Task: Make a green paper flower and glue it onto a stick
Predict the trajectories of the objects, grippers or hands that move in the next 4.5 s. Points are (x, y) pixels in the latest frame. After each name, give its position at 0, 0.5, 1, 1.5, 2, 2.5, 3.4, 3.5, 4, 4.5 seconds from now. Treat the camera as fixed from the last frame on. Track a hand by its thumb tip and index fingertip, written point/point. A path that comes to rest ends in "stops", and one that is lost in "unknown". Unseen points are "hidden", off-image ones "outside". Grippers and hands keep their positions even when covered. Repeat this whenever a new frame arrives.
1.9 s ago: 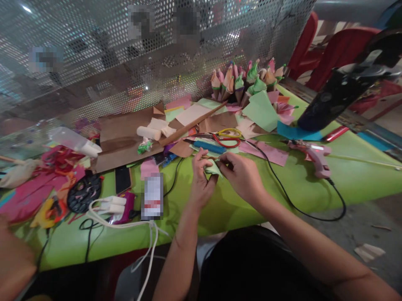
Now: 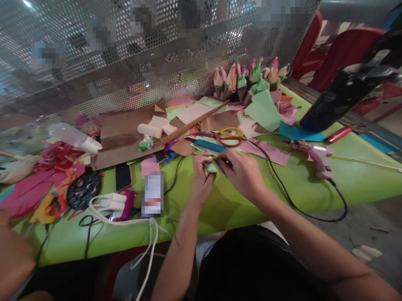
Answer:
green twisted paper flower: (212, 166) (216, 165) (216, 165) (217, 167) (218, 167) (218, 168) (215, 164) (215, 164) (214, 165) (202, 157)
left hand: (215, 169)/(211, 162) (219, 170)/(213, 164) (217, 170)/(214, 165) (218, 172)/(216, 165) (219, 173)/(215, 167) (220, 173)/(215, 167) (217, 170)/(209, 165) (218, 171)/(210, 165) (219, 170)/(210, 164) (204, 160)/(197, 160)
right hand: (221, 160)/(217, 162) (224, 157)/(223, 159) (226, 155)/(222, 158) (222, 155)/(219, 156) (226, 154)/(220, 157) (224, 153)/(221, 157) (220, 154)/(221, 157) (220, 154)/(221, 156) (217, 154)/(217, 158) (214, 152)/(211, 151)

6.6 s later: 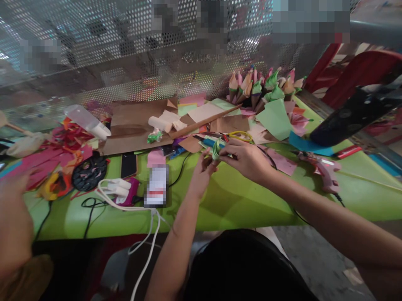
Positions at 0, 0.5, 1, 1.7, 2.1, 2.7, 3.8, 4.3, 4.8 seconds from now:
left hand: (221, 161)/(215, 150) (218, 161)/(219, 156) (215, 156)/(218, 154) (214, 155)/(218, 152) (213, 154)/(217, 152) (212, 154)/(215, 151) (214, 159)/(215, 154) stops
right hand: (220, 156)/(218, 159) (221, 157)/(219, 160) (219, 161)/(217, 165) (221, 159)/(215, 160) (226, 159)/(219, 160) (227, 167)/(215, 163) (230, 166)/(216, 161) (230, 164)/(217, 160) (231, 160)/(221, 158)

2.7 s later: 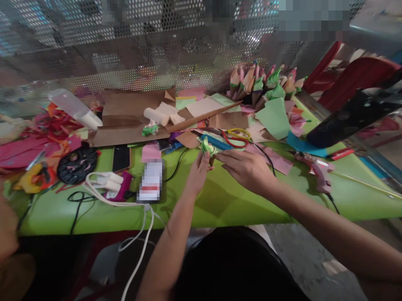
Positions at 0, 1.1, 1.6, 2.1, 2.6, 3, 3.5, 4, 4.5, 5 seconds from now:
left hand: (210, 150)/(213, 147) (211, 156)/(213, 151) (211, 156)/(212, 153) (213, 156)/(215, 154) stops
right hand: (225, 164)/(213, 159) (228, 164)/(214, 158) (228, 162)/(215, 157) (229, 157)/(219, 155) (223, 154)/(218, 156) (223, 153)/(221, 159) (223, 154)/(218, 156) (227, 153)/(223, 153) (226, 154)/(221, 154) (228, 156)/(221, 158)

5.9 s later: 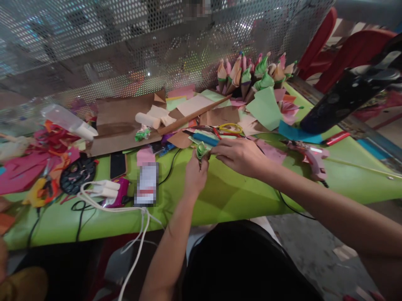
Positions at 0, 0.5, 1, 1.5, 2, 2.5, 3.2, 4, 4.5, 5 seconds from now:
pink hot glue gun: (313, 156) (313, 156) (313, 156) (313, 156) (314, 154) (314, 152) (332, 139) (239, 151) (237, 151) (234, 153)
left hand: (205, 155)/(206, 153) (207, 157)/(208, 150) (209, 159)/(211, 149) (206, 158)/(208, 149) (203, 156)/(205, 153) (201, 153)/(201, 146) (201, 155)/(203, 153) (203, 156)/(205, 150) stops
right hand: (218, 153)/(211, 154) (214, 154)/(212, 154) (215, 155)/(213, 153) (215, 153)/(213, 153) (266, 149)/(266, 149) (303, 161)/(321, 153) (311, 159)/(313, 145) (238, 163)/(240, 163) (235, 162)/(241, 164) (234, 165)/(241, 166)

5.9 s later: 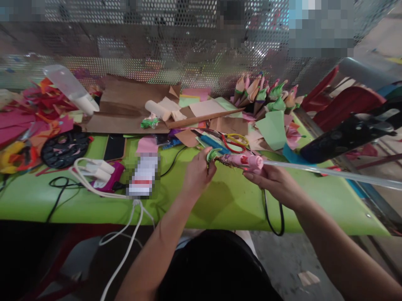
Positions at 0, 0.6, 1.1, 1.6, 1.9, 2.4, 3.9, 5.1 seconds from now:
green twisted paper flower: (213, 156) (211, 155) (212, 156) (212, 156) (209, 153) (209, 153) (218, 170) (213, 170)
pink hot glue gun: (247, 161) (249, 162) (248, 162) (250, 162) (282, 159) (307, 181) (308, 187) (308, 187)
left hand: (211, 160)/(213, 150) (211, 160)/(212, 150) (211, 160)/(212, 150) (211, 160)/(213, 151) (209, 158)/(211, 151) (212, 159)/(214, 152) (218, 176)/(215, 171) (212, 176)/(214, 179)
right hand: (241, 173)/(242, 172) (243, 174)/(242, 170) (242, 175)/(243, 173) (244, 174)/(248, 176) (278, 166)/(276, 177) (300, 183)/(304, 196) (218, 181)/(222, 178) (217, 182)/(219, 179)

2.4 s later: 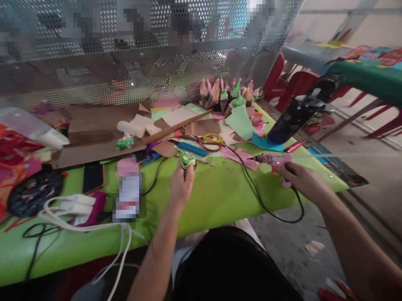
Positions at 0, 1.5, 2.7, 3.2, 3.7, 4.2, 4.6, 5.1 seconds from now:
green twisted paper flower: (187, 161) (197, 174) (194, 175) (194, 175) (194, 176) stops
left hand: (190, 165)/(192, 158) (198, 179)/(194, 177) (194, 182)/(196, 183) (196, 183)/(198, 183) (195, 184)/(199, 183) (195, 184)/(199, 183) (196, 183)/(198, 179) (197, 183)/(199, 182)
right hand: (272, 166)/(280, 176) (200, 185)/(204, 180) stops

